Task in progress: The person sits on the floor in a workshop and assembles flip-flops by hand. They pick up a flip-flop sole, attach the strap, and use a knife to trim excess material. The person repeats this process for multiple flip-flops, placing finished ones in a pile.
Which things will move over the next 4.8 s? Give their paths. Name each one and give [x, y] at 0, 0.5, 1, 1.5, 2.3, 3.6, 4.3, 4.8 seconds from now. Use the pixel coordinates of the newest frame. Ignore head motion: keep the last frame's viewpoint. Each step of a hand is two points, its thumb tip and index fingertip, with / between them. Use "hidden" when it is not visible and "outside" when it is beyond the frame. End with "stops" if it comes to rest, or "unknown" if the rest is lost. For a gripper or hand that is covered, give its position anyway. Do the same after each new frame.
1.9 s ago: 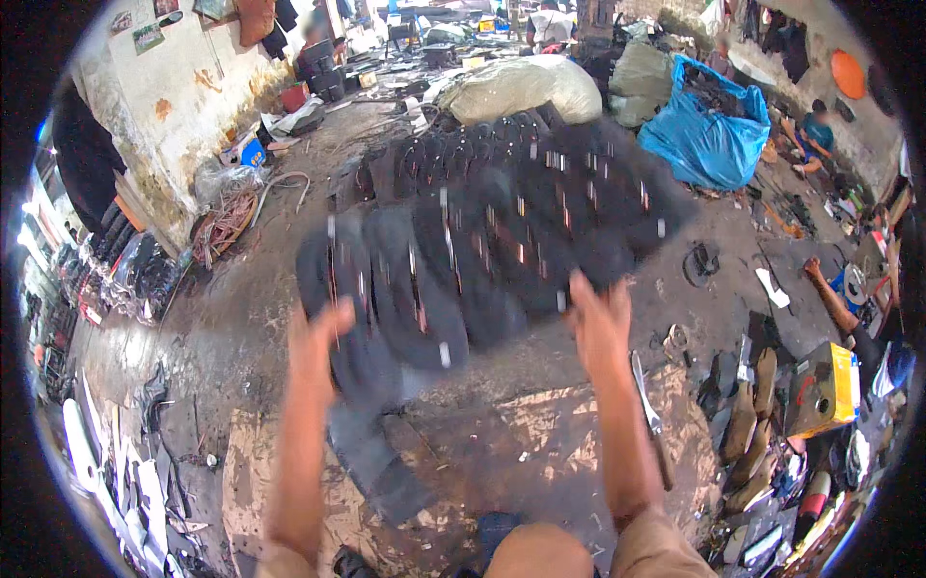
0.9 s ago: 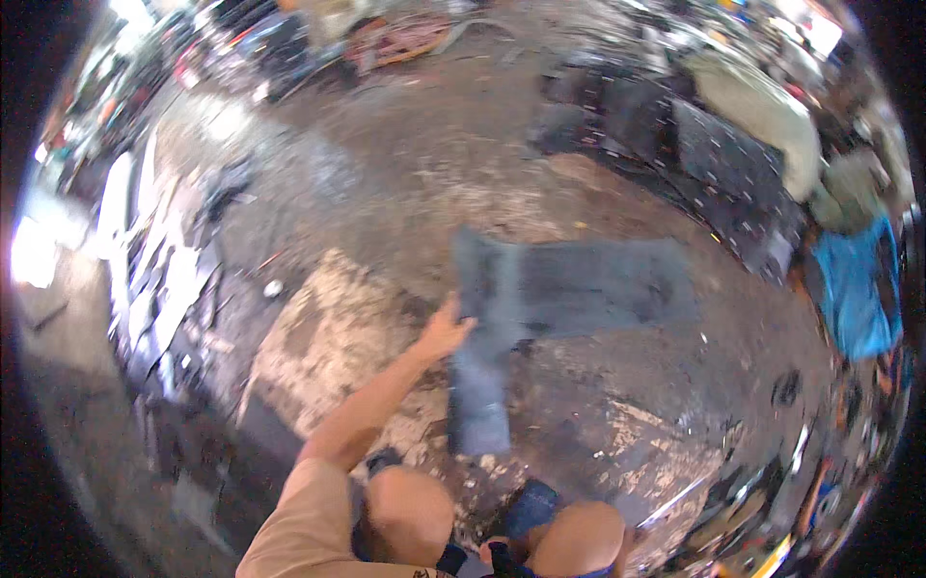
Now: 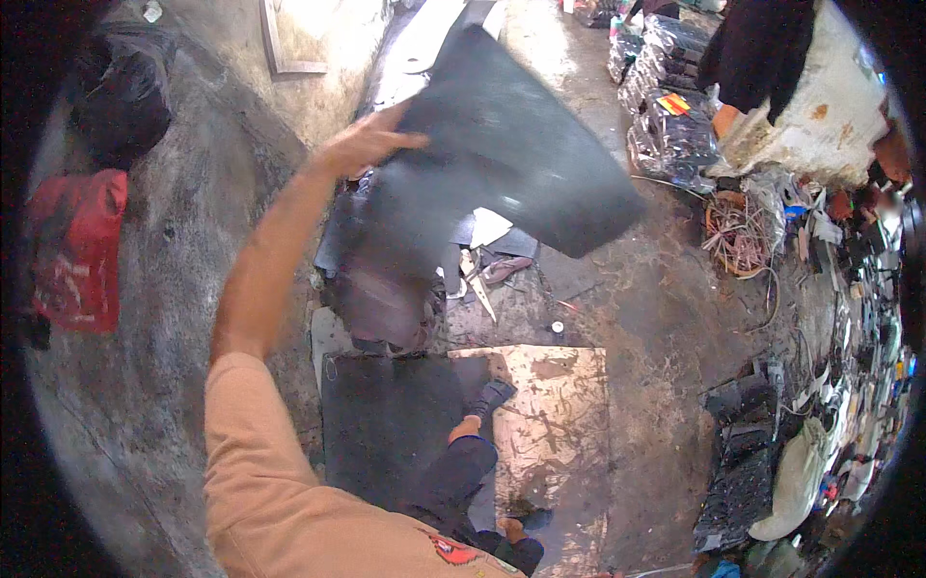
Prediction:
L-shaped dark rubber offcut: [485, 152] [386, 183] hidden hidden hidden hidden hidden hidden
long knife: [587, 570] outside outside outside outside outside outside hidden
left hand: [431, 142]/[428, 102] [343, 365]/[345, 357] [551, 275]/[560, 272] [575, 341]/[583, 333] [662, 477]/[662, 473] outside outside outside
right hand: [610, 537]/[615, 536] [587, 545]/[591, 548] outside/[405, 574] [470, 558]/[460, 552] [491, 574]/[478, 569] outside outside outside

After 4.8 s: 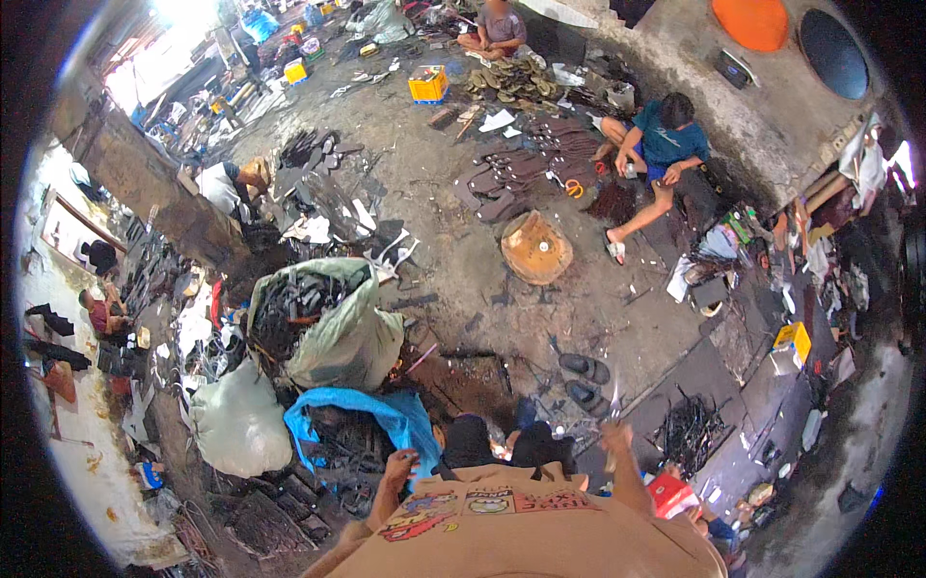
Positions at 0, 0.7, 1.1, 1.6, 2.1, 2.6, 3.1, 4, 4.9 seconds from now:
long knife: [615, 402] [559, 327] [524, 242] [494, 226] [462, 210] [468, 205] [458, 217] [436, 219] hidden
left hand: [414, 455]/[415, 449] [360, 268]/[363, 273] [361, 143]/[357, 143] [404, 148]/[398, 139] [434, 132]/[430, 126] [432, 127]/[431, 128] [428, 138]/[424, 131] [348, 156]/[345, 160] [514, 145]/[520, 132]
right hand: [602, 425]/[605, 432] [550, 341]/[553, 347] [507, 252]/[514, 258] [483, 269]/[494, 275] [463, 211]/[470, 220] [455, 206]/[461, 214] [429, 206]/[432, 215] [410, 211]/[414, 219] [398, 231]/[398, 240]

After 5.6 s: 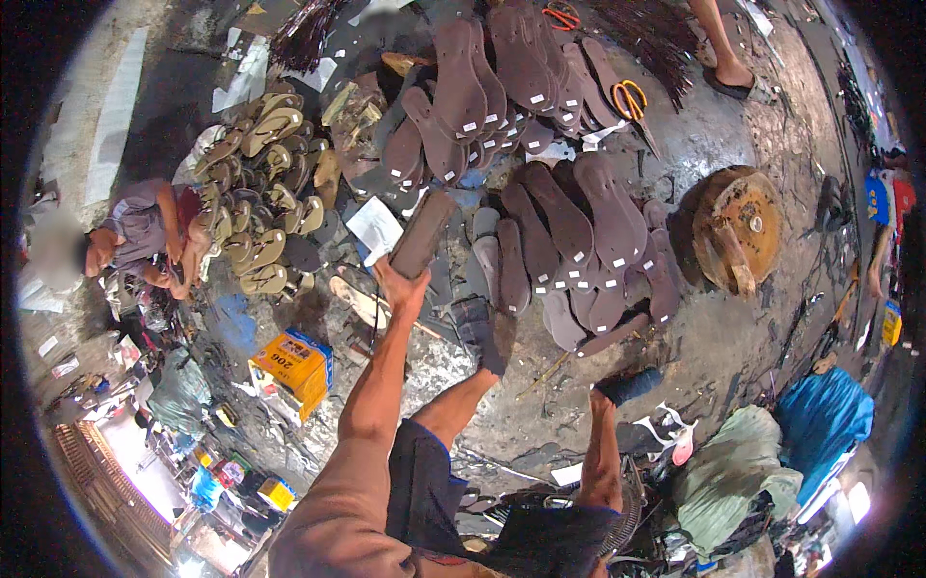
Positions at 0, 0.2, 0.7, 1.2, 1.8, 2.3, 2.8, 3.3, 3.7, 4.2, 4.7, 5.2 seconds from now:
long knife: hidden hidden [692, 489] [761, 494] [765, 479] [811, 477] [827, 465] [827, 499] [858, 470] [825, 440] [851, 458] [876, 436]
long rectangular whetstone: [421, 234] [442, 284] [764, 387] hidden hidden hidden hidden hidden [825, 530] [802, 538] [801, 536] [816, 506]
round black pad: hidden hidden hidden hidden [805, 445] [805, 445] [805, 445] [805, 445] [805, 445] [803, 446] [839, 447] [870, 424]
left hand: [425, 268]/[388, 252] [433, 332]/[388, 298] [697, 445]/[734, 403] unknown
right hand: [614, 513]/[619, 508] [597, 549]/[596, 545] [667, 514]/[661, 514] [754, 499]/[743, 504] [778, 468]/[763, 475] [824, 460]/[815, 464] [835, 444]/[829, 447] [832, 475]/[833, 468] [850, 443]/[851, 438] [812, 423]/[811, 416] [843, 430]/[844, 419] [872, 416]/[875, 408]

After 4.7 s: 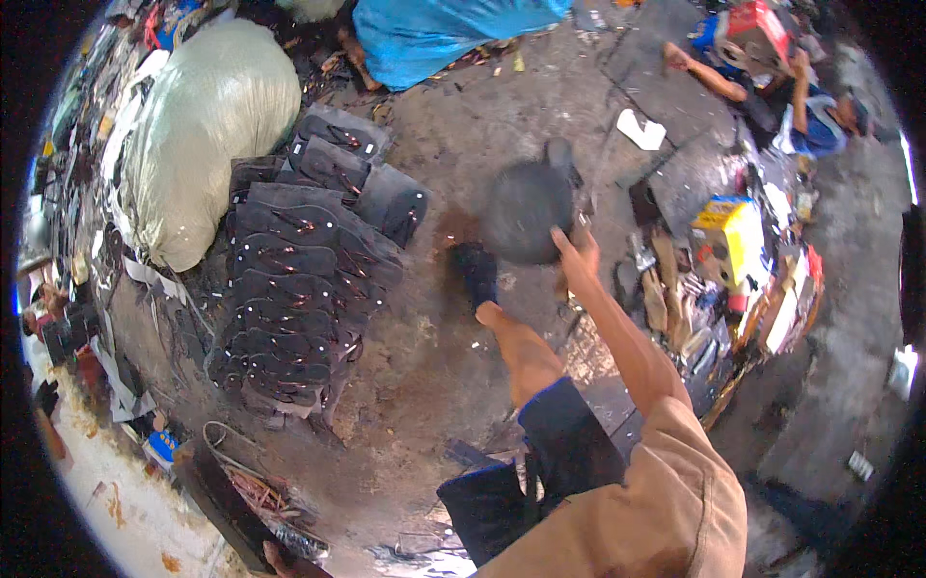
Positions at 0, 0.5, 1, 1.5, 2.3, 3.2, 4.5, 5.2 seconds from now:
long knife: [584, 210] [627, 502] [629, 494] [646, 432] [653, 454] stops
long rectangular whetstone: [229, 503] [343, 493] [505, 384] [605, 357] [616, 357] stops
round black pad: [527, 212] [601, 488] hidden hidden hidden hidden hidden hidden
square dark rubber mat: hidden hidden [701, 359] [701, 359] [704, 355] [682, 389] [654, 421] [654, 421]
small flat grey sharpening stone: hidden hidden [705, 363] [705, 363] [705, 363] [687, 392] [656, 439] [670, 372]
small paintbrush: hidden hidden [720, 366] [720, 366] [720, 366] [697, 399] [665, 418] [665, 418]
left hand: [263, 542]/[244, 547] [345, 519]/[304, 515] [472, 403]/[446, 393] [585, 367]/[583, 344] [627, 393]/[637, 383] [666, 386]/[674, 365] [633, 399]/[648, 402] [651, 371]/[660, 348]
right hand: [555, 237]/[568, 221] [608, 486]/[619, 478] [611, 489]/[611, 491] [627, 434]/[634, 436] [697, 363]/[697, 359] [676, 403]/[679, 398] [656, 439]/[659, 436] [673, 366]/[671, 358]

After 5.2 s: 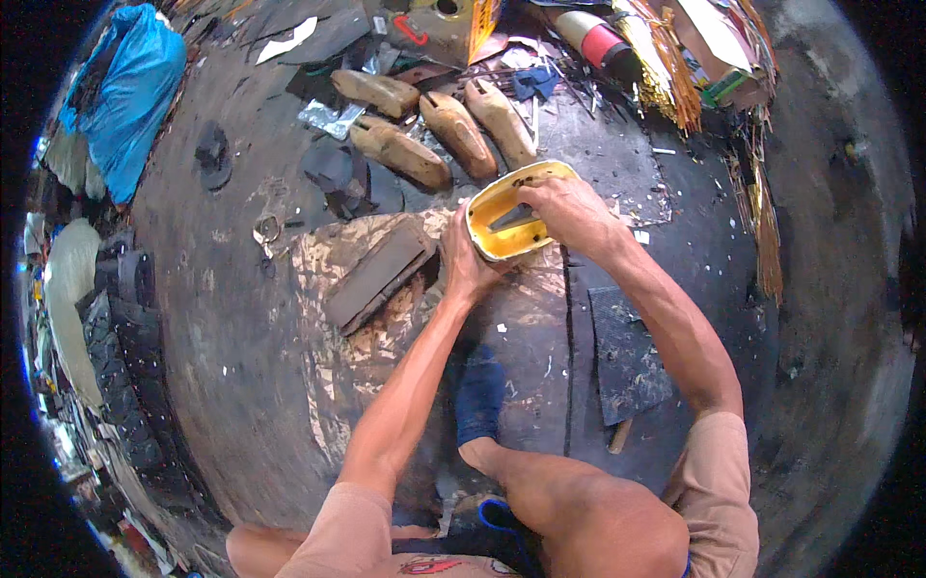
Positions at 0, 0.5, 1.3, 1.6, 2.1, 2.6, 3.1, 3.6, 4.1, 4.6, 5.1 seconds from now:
long rectangular whetstone: [380, 275] [380, 275] [394, 288] [394, 298] [387, 308] [376, 307] [376, 309] [372, 319] [361, 322] [353, 331] [343, 334]
small flat grey sharpening stone: [515, 215] [626, 245] [442, 260] [429, 248] [413, 244] [367, 342] [438, 292] [428, 265] [394, 354] [414, 265] [382, 337]
yellow plastic tub: [522, 211] [544, 211] [534, 213] stops
left hand: [525, 255]/[478, 200] [526, 249]/[486, 203] [395, 337]/[349, 308] [406, 347]/[357, 316] [399, 354]/[354, 319] [393, 353]/[347, 319] [392, 354]/[355, 321] stops
right hand: [540, 207]/[521, 198] [634, 230]/[634, 211] [449, 242]/[456, 232] [437, 257]/[442, 228] [425, 250]/[423, 226] [396, 341]/[391, 318] [443, 289]/[449, 256] [439, 279]/[440, 249] [420, 360]/[410, 336] [424, 279]/[433, 251] [398, 347]/[405, 323]

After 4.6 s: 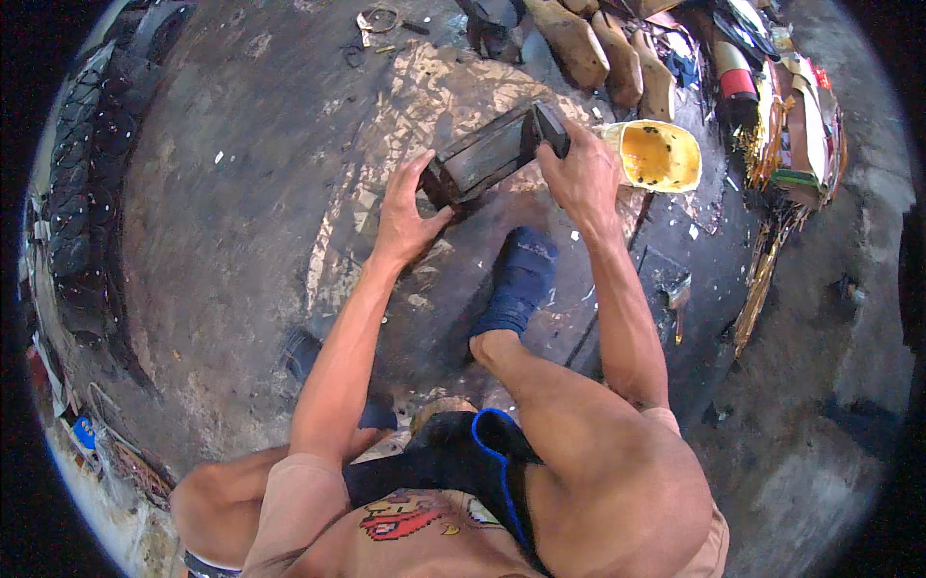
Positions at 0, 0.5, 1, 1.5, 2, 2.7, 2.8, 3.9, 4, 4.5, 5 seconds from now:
small flat grey sharpening stone: [550, 130] [496, 179] [484, 142] [442, 208] [536, 132] [539, 145] [535, 146] [570, 91] [575, 87] [555, 111] [574, 143]
left hand: [447, 210]/[432, 152] [452, 209]/[435, 152] [440, 204]/[419, 149] [403, 194]/[381, 160] [400, 192]/[386, 164] [394, 200]/[376, 166] [394, 201]/[379, 167] [393, 198]/[387, 168] [396, 197]/[390, 167] stops
right hand: [546, 148]/[561, 130] [487, 200]/[501, 180] [490, 159]/[500, 138] [475, 223]/[465, 189] [528, 161]/[541, 148] [527, 171]/[535, 146] [540, 164]/[545, 140] [567, 109]/[584, 98] [572, 105]/[588, 93] [561, 124]/[580, 113] [579, 144]/[595, 134]

